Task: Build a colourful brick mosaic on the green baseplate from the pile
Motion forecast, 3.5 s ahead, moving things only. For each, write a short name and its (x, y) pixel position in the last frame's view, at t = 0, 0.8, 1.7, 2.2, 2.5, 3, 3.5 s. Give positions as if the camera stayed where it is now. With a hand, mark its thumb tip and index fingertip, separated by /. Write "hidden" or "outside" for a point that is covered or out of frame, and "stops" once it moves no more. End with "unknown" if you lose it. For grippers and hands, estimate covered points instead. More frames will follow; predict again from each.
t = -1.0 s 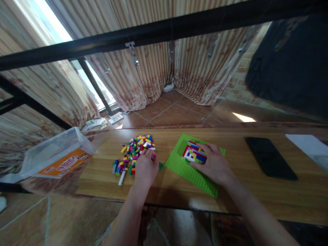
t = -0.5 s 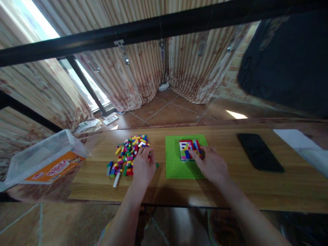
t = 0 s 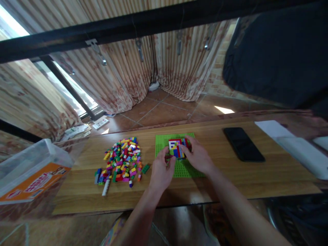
green baseplate with brick mosaic: (178, 156) (172, 176) (172, 175) (173, 174) (173, 174) (173, 175) (177, 175)
left hand: (173, 157)/(170, 148) (167, 154)/(172, 151) (169, 155)/(175, 150) (171, 156)/(176, 149) (168, 153)/(170, 145) (170, 153)/(171, 144) (167, 152)/(167, 144)
right hand: (182, 145)/(184, 137) (180, 153)/(173, 151) (180, 154)/(176, 150) (180, 155)/(175, 150) (183, 155)/(176, 147) (183, 155)/(176, 148) (182, 151)/(180, 147)

